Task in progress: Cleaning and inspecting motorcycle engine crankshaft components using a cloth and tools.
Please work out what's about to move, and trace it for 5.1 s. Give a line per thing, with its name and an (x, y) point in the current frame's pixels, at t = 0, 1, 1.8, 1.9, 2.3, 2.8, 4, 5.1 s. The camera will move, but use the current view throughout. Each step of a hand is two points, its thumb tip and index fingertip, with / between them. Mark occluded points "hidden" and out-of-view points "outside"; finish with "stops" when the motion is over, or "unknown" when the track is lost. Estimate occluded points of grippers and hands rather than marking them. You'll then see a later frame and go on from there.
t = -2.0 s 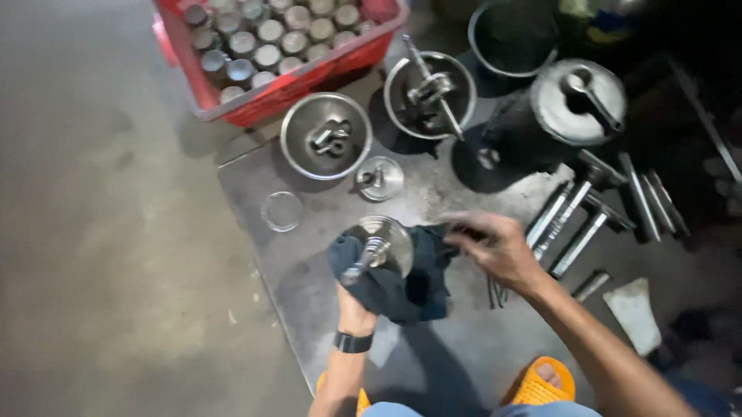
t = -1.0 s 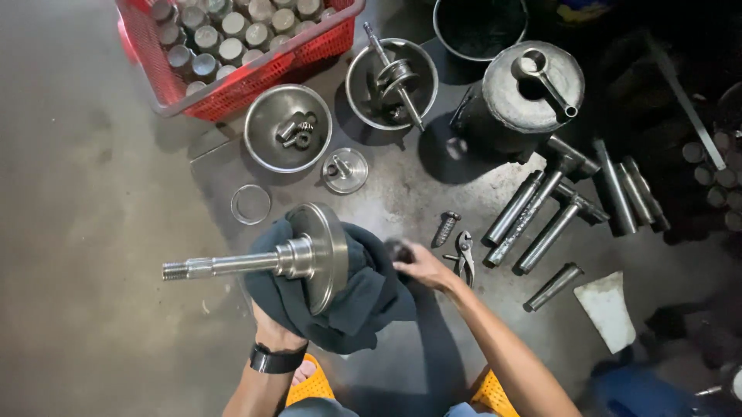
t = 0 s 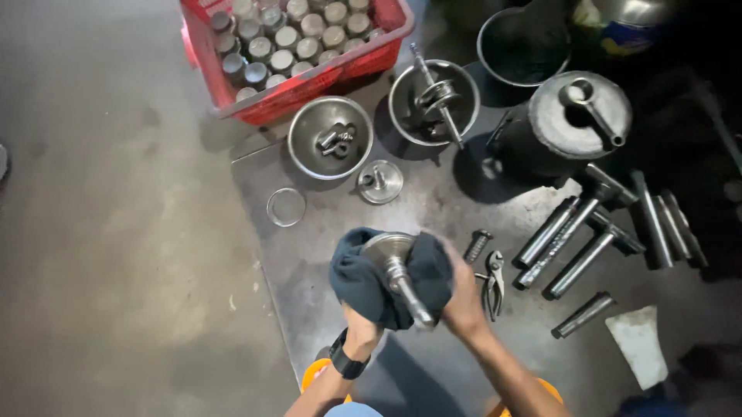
dark teal cloth: (377, 287) (402, 290) (402, 297) (402, 288) (380, 290) (399, 300) (402, 278) (396, 278)
steel crankshaft half (disc with shaft): (394, 264) (416, 289) (409, 293) (402, 288) (390, 288) (413, 310) (406, 282) (428, 267)
left hand: (370, 275)/(370, 259) (397, 292)/(395, 278) (390, 285)/(388, 274) (390, 283)/(380, 264) (379, 297)/(373, 286) (391, 288)/(379, 277) (398, 287)/(399, 267) (412, 302)/(419, 275)
right hand: (415, 272)/(426, 233) (408, 264)/(398, 234) (414, 277)/(395, 249) (399, 266)/(394, 230) (392, 281)/(392, 268) (404, 274)/(390, 263) (472, 263)/(461, 265) (431, 295)/(430, 263)

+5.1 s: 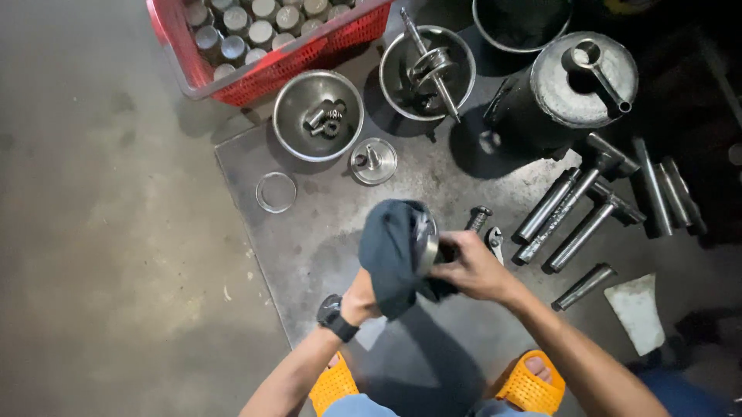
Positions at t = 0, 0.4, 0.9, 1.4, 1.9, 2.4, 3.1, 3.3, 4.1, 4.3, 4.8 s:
dark teal cloth: (394, 257) (418, 254) (399, 256) (392, 273) (392, 276) (411, 273) (450, 263) (450, 258) (396, 275) (388, 273) (368, 261)
steel crankshaft half (disc with shaft): (427, 246) (409, 259) (405, 240) (399, 243) (402, 246) (409, 265) (380, 245) (401, 264) (402, 256) (408, 247) (373, 226)
left hand: (411, 281)/(417, 254) (423, 292)/(405, 230) (405, 270)/(392, 236) (400, 253)/(398, 233) (400, 250)/(396, 235) (378, 276)/(381, 242) (340, 247)/(356, 224) (398, 261)/(394, 245) (410, 279)/(396, 255) (396, 271)/(392, 247) (377, 253)/(374, 245)
right hand: (431, 273)/(429, 241) (467, 239)/(460, 240) (419, 270)/(419, 243) (422, 281)/(432, 277) (410, 275)/(416, 276) (471, 272)/(455, 264) (490, 267)/(490, 253) (442, 257)/(437, 248) (427, 268)/(416, 261) (438, 241)/(427, 237) (399, 261)/(392, 277)

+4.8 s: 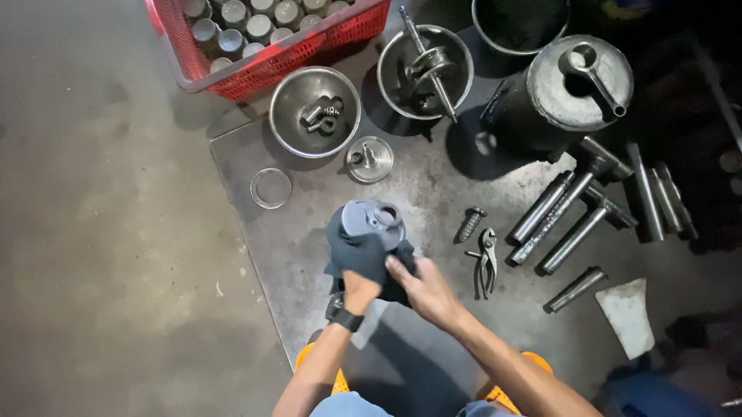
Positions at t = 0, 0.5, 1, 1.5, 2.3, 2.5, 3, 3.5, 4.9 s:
dark teal cloth: (365, 257) (362, 255) (387, 270) (398, 297) (403, 262) (426, 252) (387, 283) (414, 289) (369, 244)
steel crankshaft half (disc with shaft): (371, 222) (379, 250) (396, 269) (403, 298) (449, 255) (496, 241) (324, 208) hidden (330, 178)
thin metal ring: (270, 188) (270, 188) (270, 188) (270, 188) (270, 188) (270, 188) (270, 188) (270, 188) (377, 236)
left hand: (374, 250)/(371, 241) (380, 248)/(380, 227) (384, 261)/(390, 244) (405, 281)/(405, 264) (406, 240)/(410, 221) (447, 251)/(450, 229) (341, 269)/(369, 254) (365, 296)/(386, 286) (351, 229)/(347, 213)
right hand: (397, 258)/(388, 274) (407, 305)/(410, 262) (438, 309)/(421, 261) (437, 327)/(410, 289) (430, 295)/(434, 258) (493, 272)/(481, 254) (341, 205)/(341, 203) (318, 189)/(319, 189) (432, 240)/(441, 229)

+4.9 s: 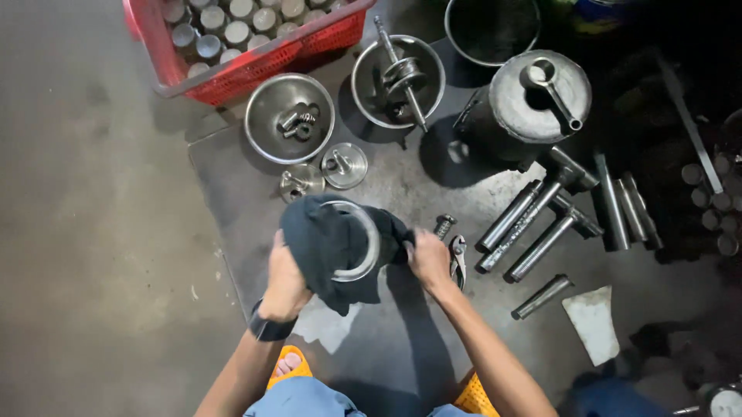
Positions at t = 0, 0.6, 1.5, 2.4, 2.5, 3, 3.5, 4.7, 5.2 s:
dark teal cloth: (339, 249) (362, 262) (351, 253) (342, 264) (341, 269) (340, 260) (349, 269) (341, 262) (350, 263)
thin metal ring: (344, 241) (363, 253) (354, 277) (355, 293) (355, 292) (354, 255) (358, 275) (356, 265) (366, 280)
left hand: (314, 235)/(313, 217) (346, 239)/(348, 237) (349, 251)/(350, 249) (340, 264)/(353, 253) (344, 258)/(350, 257) (326, 248)/(321, 245) (355, 260)/(353, 263) (344, 260)/(337, 271) (348, 269)/(348, 270)
right hand: (406, 245)/(415, 234) (399, 236)/(396, 227) (377, 254)/(361, 235) (370, 273)/(371, 253) (370, 267)/(378, 252) (388, 249)/(381, 236) (377, 263)/(376, 260) (384, 273)/(384, 269) (372, 241)/(372, 235)

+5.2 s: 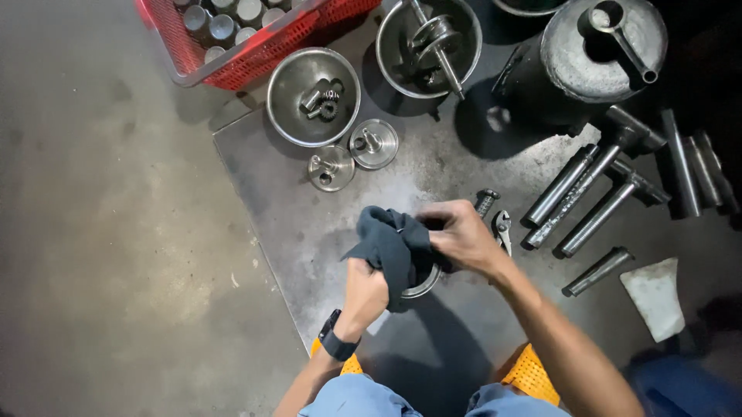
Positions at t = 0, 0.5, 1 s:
thin metal ring: (409, 265) (401, 233) (411, 265)
left hand: (391, 256)/(391, 257) (380, 245)/(381, 249) (399, 255)/(395, 258)
right hand: (413, 225)/(412, 218) (431, 221)/(422, 215) (429, 253)/(419, 233)

